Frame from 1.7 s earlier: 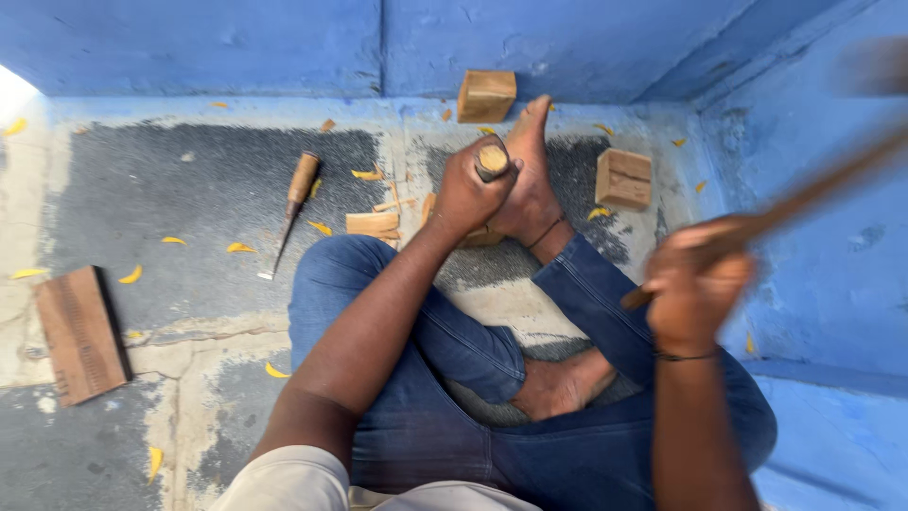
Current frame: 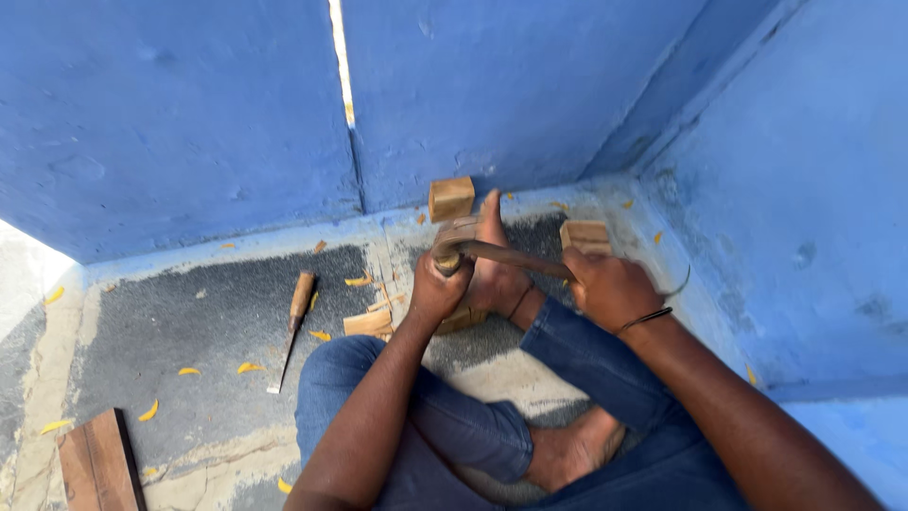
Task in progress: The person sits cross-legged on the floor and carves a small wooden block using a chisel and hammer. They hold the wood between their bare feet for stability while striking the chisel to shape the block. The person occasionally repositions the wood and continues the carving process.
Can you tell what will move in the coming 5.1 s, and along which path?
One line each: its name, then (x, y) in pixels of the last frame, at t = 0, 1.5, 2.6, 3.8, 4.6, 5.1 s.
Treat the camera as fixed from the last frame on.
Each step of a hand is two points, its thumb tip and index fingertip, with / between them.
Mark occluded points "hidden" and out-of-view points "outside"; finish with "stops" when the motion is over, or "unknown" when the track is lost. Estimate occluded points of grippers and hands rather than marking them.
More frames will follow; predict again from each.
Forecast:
claw hammer: (508, 257) (567, 243) (572, 280) (535, 266) (729, 208) (748, 249)
chisel with round wooden handle: (448, 264) (412, 288) (454, 260) (455, 263) (461, 265) (465, 275)
left hand: (471, 259)/(466, 257) (440, 279)/(426, 287) (481, 258)/(464, 263) (480, 262)/(470, 262) (481, 267)/(468, 265) (484, 277)/(471, 278)
right hand: (596, 259)/(594, 248) (564, 304)/(579, 311) (563, 309)/(568, 316) (562, 273)/(571, 267) (655, 194)/(652, 204) (798, 221)/(742, 244)

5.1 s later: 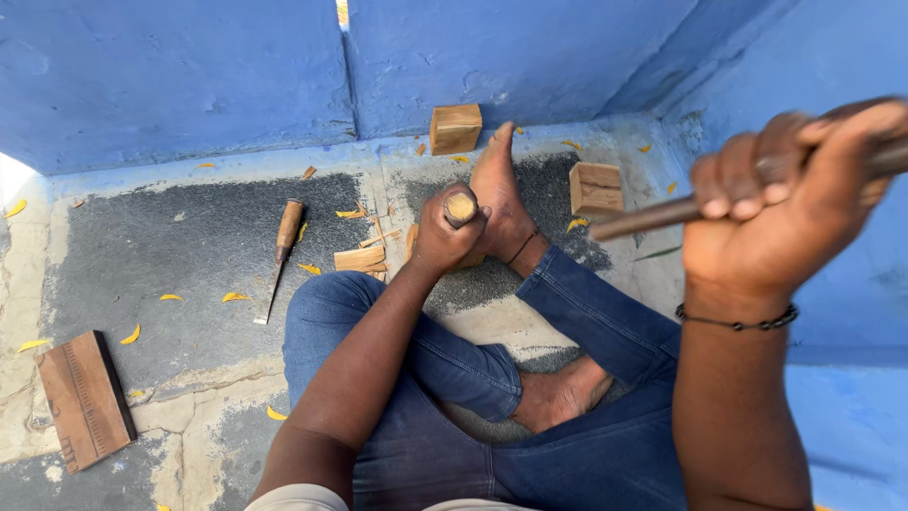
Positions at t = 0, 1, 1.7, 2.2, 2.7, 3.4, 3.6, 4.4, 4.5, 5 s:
claw hammer: (794, 182) (544, 180) (723, 130) (600, 149) (552, 208) (558, 220) (549, 230) stops
chisel with round wooden handle: (460, 210) (434, 195) (453, 204) (452, 201) (421, 216) (420, 224) (452, 199) (444, 182) stops
left hand: (480, 212)/(466, 213) (462, 195)/(453, 198) (477, 208)/(461, 208) (475, 212)/(461, 212) (455, 211)/(441, 216) (452, 216)/(438, 222) (479, 204)/(462, 204) (473, 182)/(459, 187) stops
right hand: (866, 147)/(788, 176) (587, 209)/(585, 207) (664, 142)/(669, 147) (587, 204)/(594, 214) (522, 237)/(532, 248) (528, 241)/(538, 250) stops

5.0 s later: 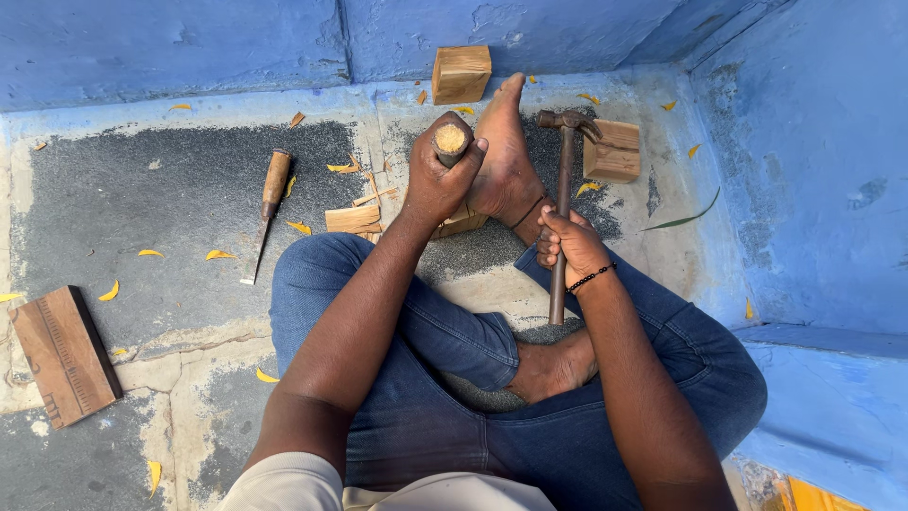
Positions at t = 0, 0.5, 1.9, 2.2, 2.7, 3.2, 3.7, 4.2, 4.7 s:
claw hammer: (565, 196) (570, 192) (861, 119) (568, 138) (552, 154) (538, 169) (583, 142) (651, 125) (594, 217)
chisel with round wooden handle: (450, 143) (449, 138) (458, 151) (459, 152) (454, 145) (455, 152) (459, 156) (463, 157) (468, 164)
left hand: (483, 143)/(468, 150) (478, 139)/(464, 145) (484, 158)/(470, 157) (483, 157)/(471, 151) (482, 156)/(468, 151) (482, 165)/(475, 153) (480, 167)/(473, 154) (486, 168)/(473, 163) (491, 172)/(490, 146)
right hand: (545, 210)/(546, 220) (542, 213)/(548, 222) (782, 93)/(790, 85) (619, 182)/(631, 173) (608, 192)/(613, 172) (597, 201)/(601, 183) (605, 210)/(612, 181) (634, 193)/(638, 186) (563, 249)/(574, 250)

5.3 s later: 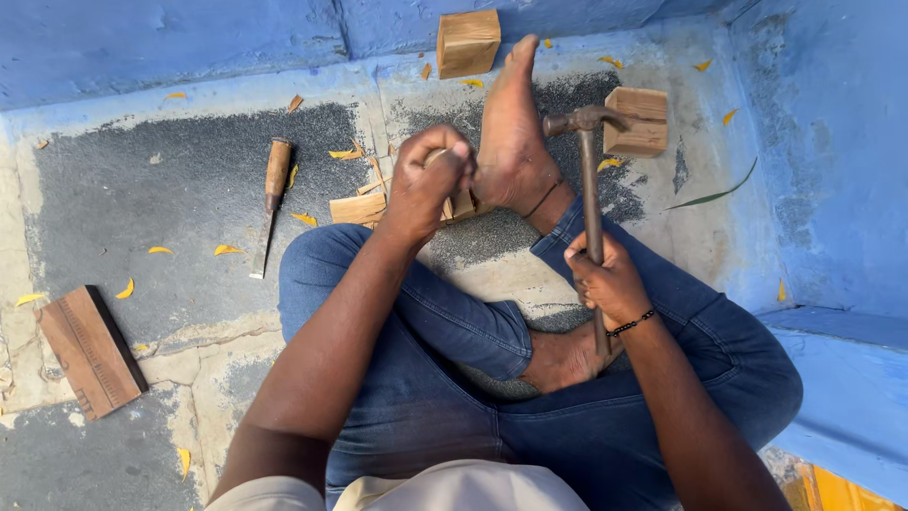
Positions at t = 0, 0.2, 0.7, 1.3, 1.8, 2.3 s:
claw hammer: (592, 206) (595, 216) (802, 150) (820, 133) (739, 138) (589, 173)
chisel with round wooden handle: (440, 168) (418, 185) (460, 170) (466, 160) (464, 164) (455, 163)
left hand: (462, 152)/(463, 170) (423, 166)/(424, 185) (496, 180)/(474, 177) (497, 176)/(484, 168) (493, 178)/(480, 171) (487, 175)/(474, 172)
right hand: (566, 256)/(574, 256) (567, 257)/(574, 257) (666, 218)/(674, 224) (716, 192)/(723, 207) (682, 219)/(686, 224) (585, 246)/(597, 240)

